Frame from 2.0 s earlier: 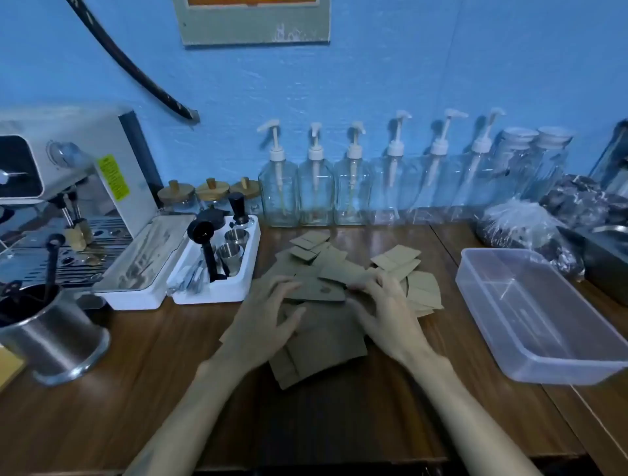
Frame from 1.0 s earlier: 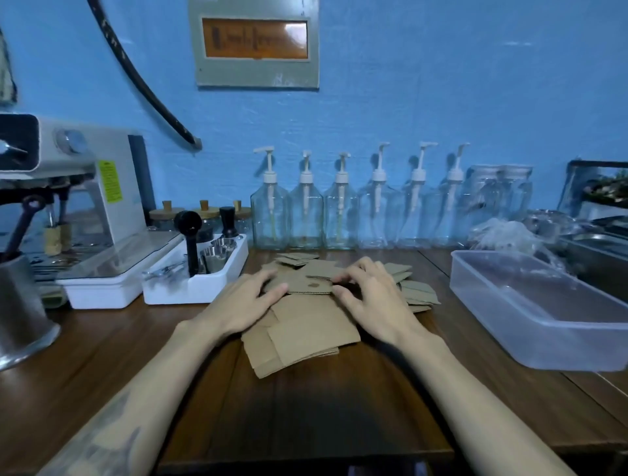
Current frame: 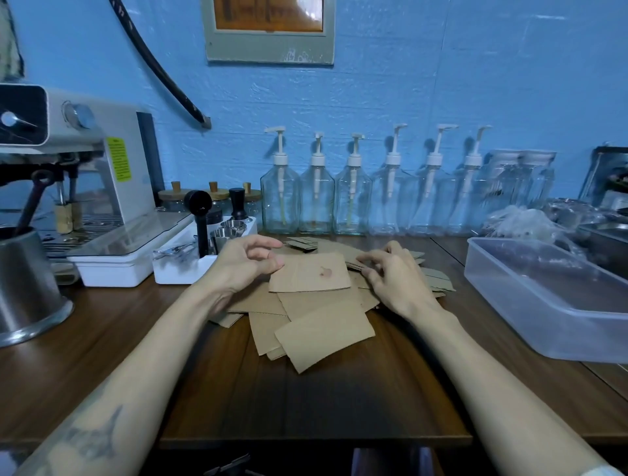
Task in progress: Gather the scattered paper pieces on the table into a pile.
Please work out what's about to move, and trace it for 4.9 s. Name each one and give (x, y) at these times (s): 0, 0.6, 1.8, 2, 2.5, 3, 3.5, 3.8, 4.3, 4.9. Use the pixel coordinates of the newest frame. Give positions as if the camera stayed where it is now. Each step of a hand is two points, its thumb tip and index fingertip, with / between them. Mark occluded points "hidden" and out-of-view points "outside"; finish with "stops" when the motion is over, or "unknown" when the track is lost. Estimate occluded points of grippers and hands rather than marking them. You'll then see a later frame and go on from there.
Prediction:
stack of brown paper sleeves: (310, 273) (322, 267) (342, 258) (344, 254) (349, 257) (340, 260) (345, 260) (336, 265) (338, 256) (342, 263)
brown paper sleeve: (314, 301) (314, 301) (327, 295) (314, 280) (307, 268) (289, 253) (317, 276) (325, 275) hidden hidden
brown paper sleeve: (325, 335) (325, 335) (325, 335) (325, 335) (325, 335) (325, 335) (325, 335) (325, 335) (325, 335) (336, 341)
left hand: (283, 262)/(282, 245) (295, 254)/(297, 242) (323, 307)/(312, 286) (310, 282)/(298, 271) (298, 284)/(282, 263) (286, 233)/(274, 223) (315, 279)/(317, 245) (325, 276)/(323, 233) (308, 264)/(304, 235) (342, 351)/(328, 322)
right hand: (366, 265)/(359, 255) (342, 272)/(340, 260) (363, 263)/(363, 245) (365, 261)/(365, 244) (365, 264)/(364, 247) (363, 264)/(362, 244) (366, 268)/(358, 242) (364, 269)/(349, 250) (363, 263)/(364, 248) (362, 273)/(364, 256)

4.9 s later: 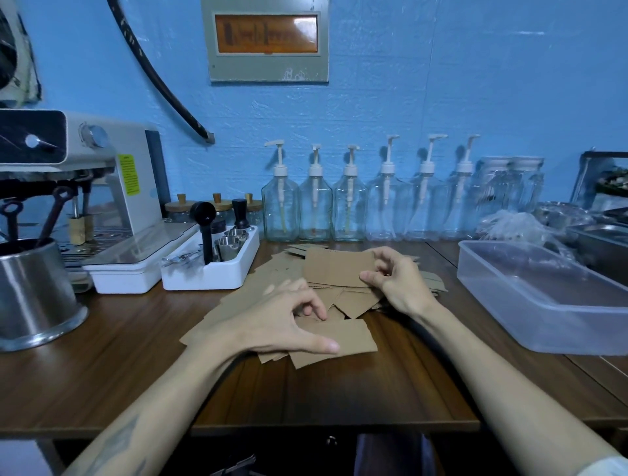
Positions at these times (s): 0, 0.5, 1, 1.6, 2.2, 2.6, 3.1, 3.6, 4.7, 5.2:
stack of brown paper sleeves: (339, 267) (340, 266) (340, 261) (343, 267) (328, 271) (326, 273) (333, 269) (337, 267) (344, 266) (348, 267)
brown paper sleeve: (334, 341) (327, 312) (319, 284) (306, 262) (324, 272) hidden hidden hidden hidden hidden
brown paper sleeve: hidden hidden hidden hidden hidden hidden hidden (267, 287) (303, 257) (295, 256)
left hand: (337, 347)/(325, 321) (324, 312)/(315, 295) (302, 288)/(296, 260) (302, 261)/(296, 238) (319, 276)/(307, 240) (317, 273)/(312, 248) (279, 265)/(283, 257) (283, 291)/(264, 270) (291, 253)/(290, 246) (290, 262)/(283, 236)
right hand: (357, 276)/(359, 260) (360, 272)/(360, 257) (361, 272)/(361, 253) (361, 272)/(357, 249) (366, 271)/(349, 254) (345, 275)/(343, 252) (356, 270)/(354, 249) stops

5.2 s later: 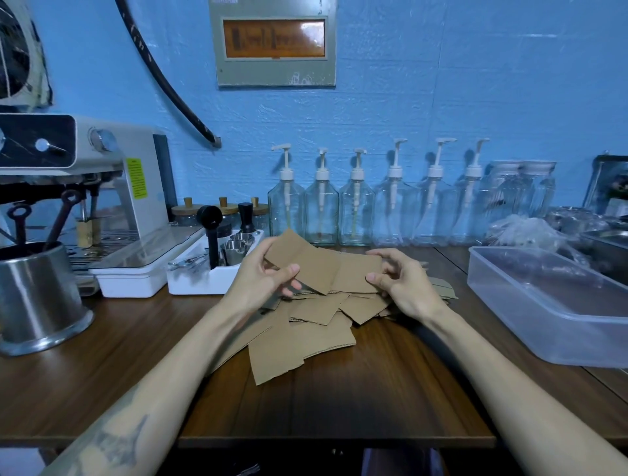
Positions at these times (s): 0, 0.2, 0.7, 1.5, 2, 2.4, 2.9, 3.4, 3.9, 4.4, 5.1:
stack of brown paper sleeves: (355, 273) (356, 274) (332, 275) (329, 274) (336, 273) (342, 272) (339, 276) (351, 273) (355, 274) (337, 275) (335, 277)
brown paper sleeve: (302, 261) (313, 266) (329, 275) hidden hidden hidden hidden hidden hidden hidden hidden
brown paper sleeve: (238, 341) (238, 341) (238, 341) (238, 341) (238, 341) (224, 347) (233, 319) (309, 263) (310, 261) (330, 268) (335, 277)
left hand: (296, 267)/(290, 241) (298, 263)/(301, 264) (314, 275)/(301, 234) (317, 272)/(312, 252) (300, 272)/(303, 252) (252, 312)/(243, 300) (248, 331)/(243, 297) (307, 257)/(303, 249) (302, 256)/(295, 241) (316, 272)/(300, 257) (332, 276)/(326, 251)
right hand: (367, 274)/(365, 253) (367, 275)/(364, 253) (368, 274)/(359, 249) (345, 277)/(337, 255) (357, 275)/(350, 251) (364, 275)/(357, 253) (360, 277)/(354, 255) (363, 273)/(356, 251) (363, 274)/(357, 250) (369, 275)/(352, 250) (356, 277)/(346, 249)

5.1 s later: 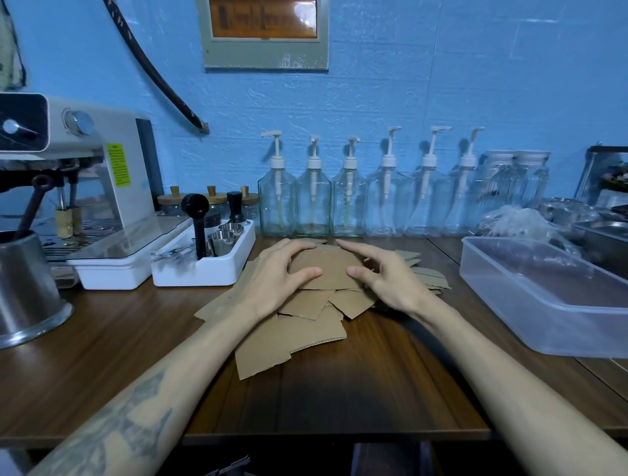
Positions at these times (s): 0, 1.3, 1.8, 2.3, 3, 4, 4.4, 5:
stack of brown paper sleeves: (326, 268) (337, 263) (330, 268) (332, 262) (326, 266) (324, 264) (356, 248) (374, 247)
brown paper sleeve: (262, 350) (259, 349) (254, 328) (318, 258) (325, 267) hidden hidden hidden
brown paper sleeve: hidden hidden hidden hidden hidden hidden (308, 259) (325, 260)
left hand: (322, 266)/(317, 241) (277, 323)/(272, 299) (264, 286)/(254, 281) (292, 252)/(292, 231) (313, 266)/(312, 235) (311, 269)/(302, 238) (291, 266)/(289, 258) (333, 267)/(323, 250)
right hand: (348, 268)/(338, 238) (359, 266)/(352, 239) (353, 272)/(345, 244) (355, 265)/(346, 236) (341, 268)/(336, 238) (343, 262)/(338, 241) (377, 249)/(373, 229) (392, 250)/(391, 229)

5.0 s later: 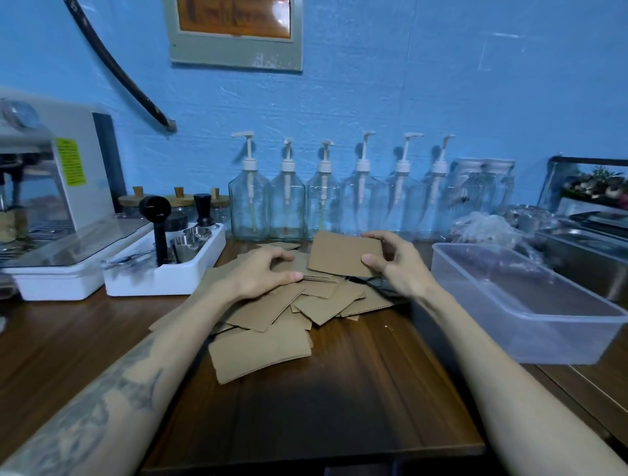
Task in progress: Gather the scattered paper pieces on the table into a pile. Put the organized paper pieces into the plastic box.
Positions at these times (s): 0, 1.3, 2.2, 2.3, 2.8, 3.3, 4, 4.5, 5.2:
stack of brown paper sleeves: (344, 254) (331, 264) (302, 271) (303, 270) (300, 270) (347, 246) (507, 245) (476, 283) (473, 275)
clear plastic box: (525, 302) (525, 302) (525, 302) (525, 302) (525, 302) (525, 302) (525, 302) (494, 313) (493, 314)
left hand: (302, 274)/(294, 256) (290, 269)/(291, 242) (295, 270)/(293, 242) (295, 270)/(293, 246) (296, 272)/(288, 246) (323, 262)/(311, 231) (483, 269)/(452, 264) (449, 270)/(443, 257) (446, 271)/(443, 252)
right hand: (363, 257)/(361, 236) (339, 264)/(334, 240) (326, 269)/(317, 240) (322, 269)/(315, 244) (303, 263)/(303, 248) (353, 236)/(354, 224) (516, 237)/(521, 226) (477, 275)/(475, 264) (479, 268)/(473, 252)

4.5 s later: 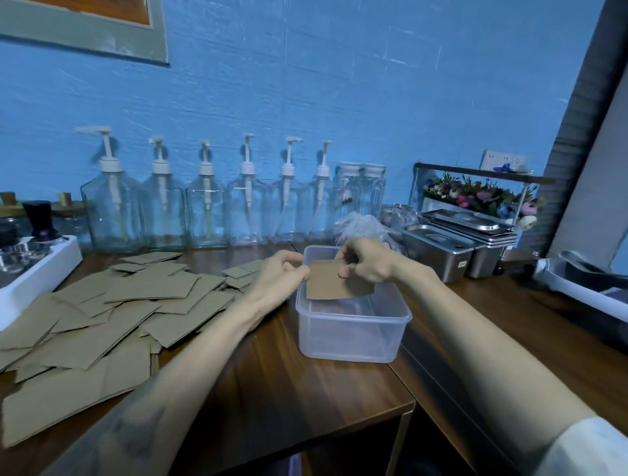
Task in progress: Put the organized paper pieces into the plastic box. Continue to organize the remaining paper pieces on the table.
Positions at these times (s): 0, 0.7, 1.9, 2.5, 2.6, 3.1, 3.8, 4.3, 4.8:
brown paper sleeve: (150, 287) (150, 287) (150, 287) (138, 285) (138, 286) (142, 283) (148, 261) (171, 265) (165, 269)
clear plastic box: (350, 306) (353, 306) (366, 301) stops
left hand: (309, 272)/(308, 258) (309, 272)/(309, 254) (128, 267)/(129, 253) (123, 301)/(126, 285) (121, 305)/(124, 283) (119, 297)/(111, 257) (110, 280)/(105, 277) (101, 297)/(88, 269) (104, 301)/(80, 282)
right hand: (340, 272)/(339, 262) (345, 265)/(342, 251) (164, 266)/(165, 252) (149, 299)/(158, 290) (148, 303)/(154, 287) (154, 274)/(150, 261) (168, 262)/(172, 249) (194, 268)/(196, 262) (189, 272)/(191, 265)

